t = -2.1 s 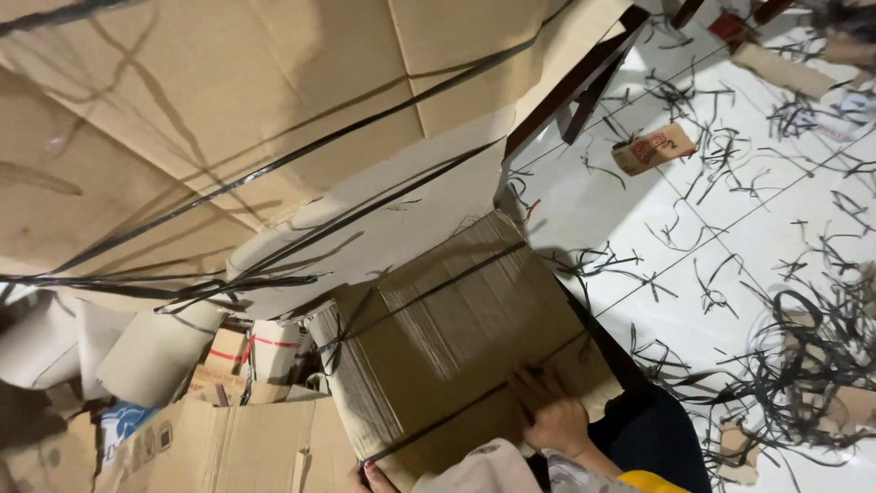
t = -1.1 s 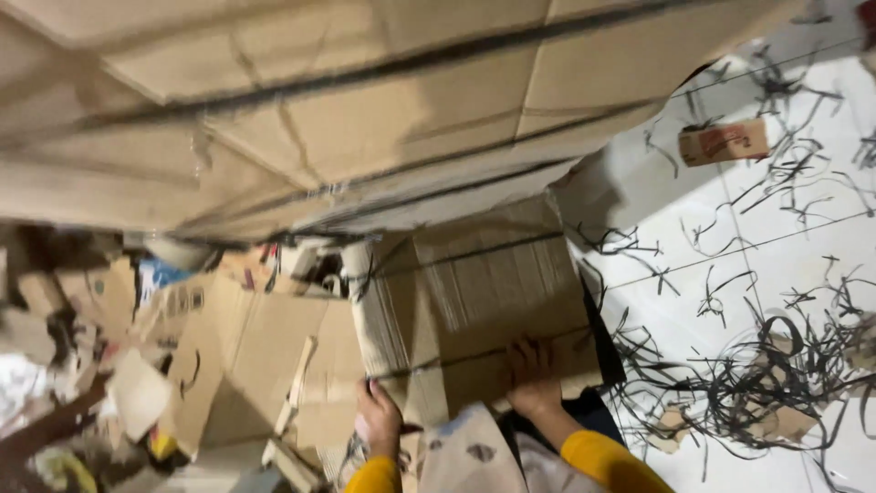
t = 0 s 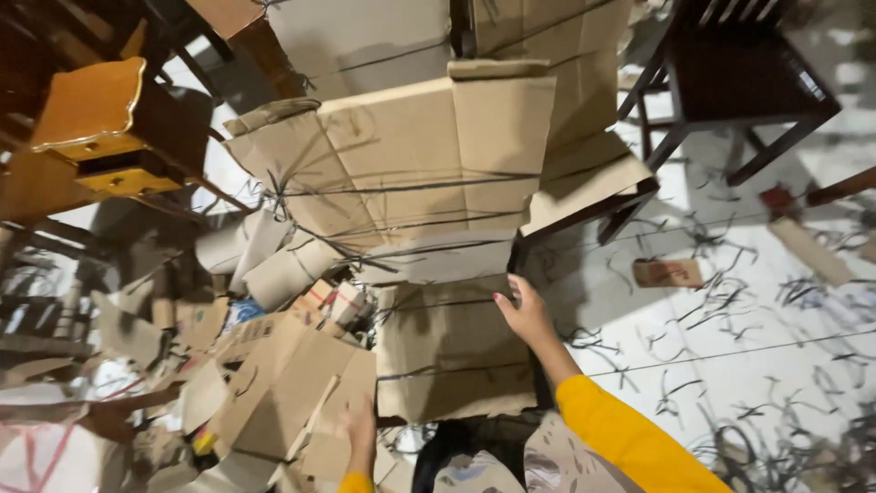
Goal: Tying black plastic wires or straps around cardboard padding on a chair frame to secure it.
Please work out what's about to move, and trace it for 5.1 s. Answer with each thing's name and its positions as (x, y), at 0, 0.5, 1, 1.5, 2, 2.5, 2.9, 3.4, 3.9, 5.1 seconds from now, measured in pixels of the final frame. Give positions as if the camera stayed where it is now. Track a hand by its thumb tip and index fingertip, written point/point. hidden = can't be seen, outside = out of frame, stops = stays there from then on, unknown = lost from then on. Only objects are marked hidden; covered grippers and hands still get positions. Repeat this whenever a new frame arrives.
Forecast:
chair wrapped in brown cardboard: (431, 246) (436, 242) (444, 244) (491, 278) (562, 293) (631, 303) (643, 298) (685, 298) (749, 279) (838, 218)
left hand: (366, 387)/(344, 396) (329, 207)/(293, 210) (342, 205)/(328, 205) (398, 217)/(386, 209) (482, 218)/(468, 201) (582, 204)/(566, 197) (600, 199)/(579, 195) (657, 191)/(627, 187) (728, 178)/(701, 169) (801, 133)/(771, 125)
right hand: (497, 295)/(510, 276) (523, 170)/(538, 173) (532, 179)/(560, 177) (609, 237)/(637, 234) (711, 290)/(749, 299) (802, 336)/(835, 361) (816, 329)/(848, 355) outside outside outside

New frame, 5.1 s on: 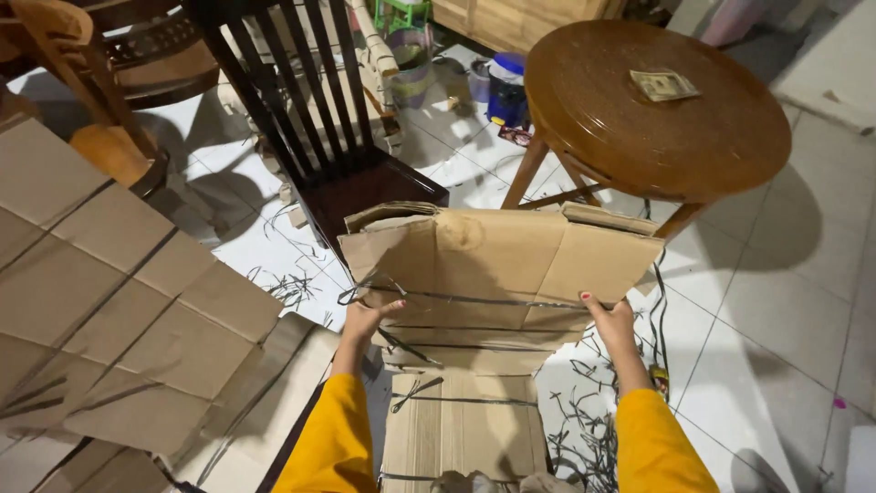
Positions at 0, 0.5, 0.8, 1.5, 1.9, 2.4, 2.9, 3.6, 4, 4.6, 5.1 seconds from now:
chair wrapped in brown cardboard: (479, 342) (477, 305) (479, 289) (469, 271) (463, 246) (457, 230) (432, 211) (424, 210) (427, 212) (423, 216) (437, 228)
left hand: (401, 310)/(384, 301) (402, 276)/(382, 276) (410, 258)/(395, 256) (407, 248)/(388, 240) (402, 227)/(379, 220) (395, 205)/(374, 211) (377, 191)/(352, 204) (347, 220)/(338, 216) (349, 227)/(341, 226) (376, 243)/(338, 243) (496, 483)/(487, 479)
right hand: (582, 294)/(606, 296) (565, 240)/(582, 249) (554, 214)/(571, 225) (540, 188)/(558, 201) (530, 157)/(547, 168) (517, 143)/(526, 144) (475, 115)/(479, 107) (471, 116)/(471, 107) (476, 116)/(469, 109) (464, 137)/(463, 123) (523, 372)/(519, 373)

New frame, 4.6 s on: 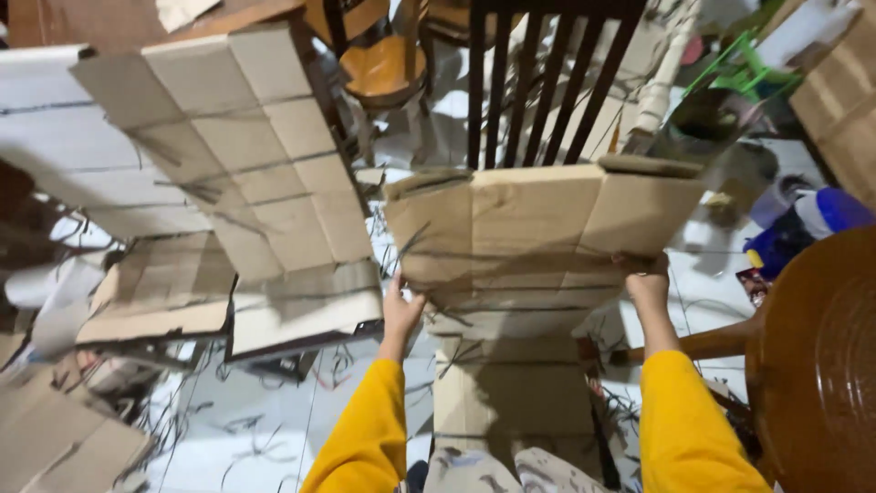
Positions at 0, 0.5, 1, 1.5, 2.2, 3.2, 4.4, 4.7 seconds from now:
chair wrapped in brown cardboard: (517, 301) (519, 320) stops
chair wrapped in brown cardboard: (267, 205) (267, 205) (267, 205) (267, 205) (267, 205) (292, 229) (280, 309) (265, 318)
left hand: (425, 294)/(402, 266) outside outside (246, 491)/(253, 486) (184, 214)/(159, 211) (187, 149)/(183, 148) (173, 246)/(167, 243) (158, 262)/(153, 259)
right hand: (620, 273)/(637, 257) outside outside/(367, 487) (360, 409)/(368, 399) (303, 146)/(339, 145) (354, 174)/(369, 178) (341, 263)/(358, 253) (295, 280)/(321, 263)

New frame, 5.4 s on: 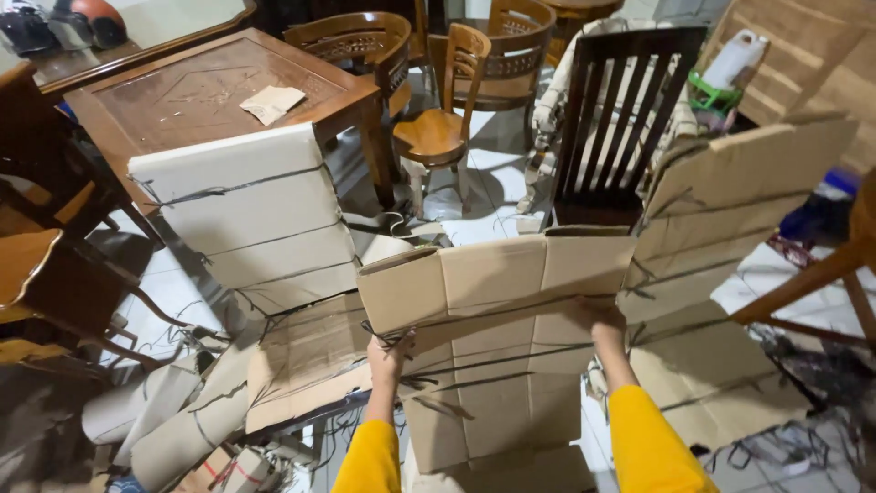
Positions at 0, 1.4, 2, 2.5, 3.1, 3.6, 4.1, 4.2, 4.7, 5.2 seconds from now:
chair wrapped in brown cardboard: (495, 381) (482, 482) (490, 486) outside outside outside outside outside outside outside
left hand: (419, 331)/(403, 328) (385, 477)/(353, 461) (389, 485)/(365, 468) outside outside outside outside outside outside outside
right hand: (589, 310)/(599, 321) (568, 403)/(589, 402) (588, 430)/(620, 431) (598, 451)/(609, 451) outside/(640, 492) outside outside outside outside outside

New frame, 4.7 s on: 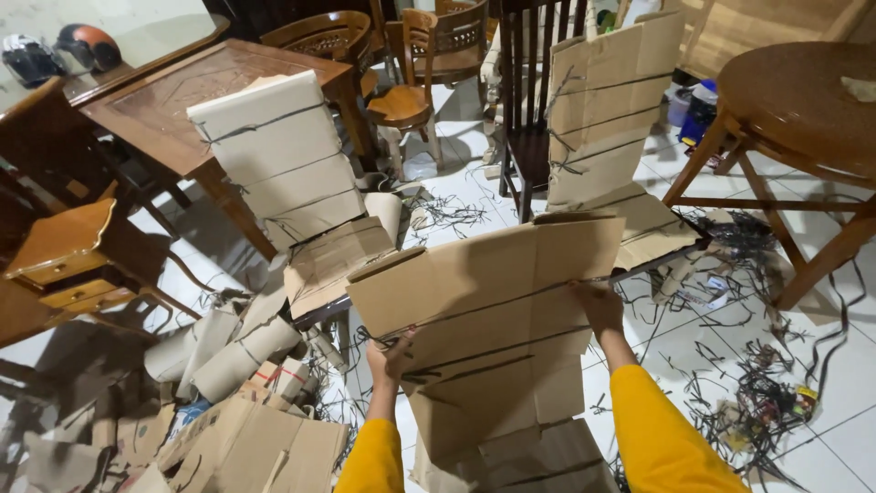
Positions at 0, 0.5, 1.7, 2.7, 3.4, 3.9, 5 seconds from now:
chair wrapped in brown cardboard: (495, 359) (483, 351) (473, 322) (473, 325) (467, 323) (427, 316) (374, 312)
left hand: (417, 328)/(401, 324) (404, 325)/(388, 328) (394, 298)/(374, 300) (396, 300)/(373, 301) (393, 300)/(369, 299) (351, 300)/(336, 307) (300, 289)/(282, 292)
right hand: (562, 284)/(587, 286) (557, 274)/(560, 280) (528, 255)/(544, 265) (522, 258)/(549, 264) (514, 252)/(542, 261) (469, 245)/(493, 252) (418, 240)/(441, 239)

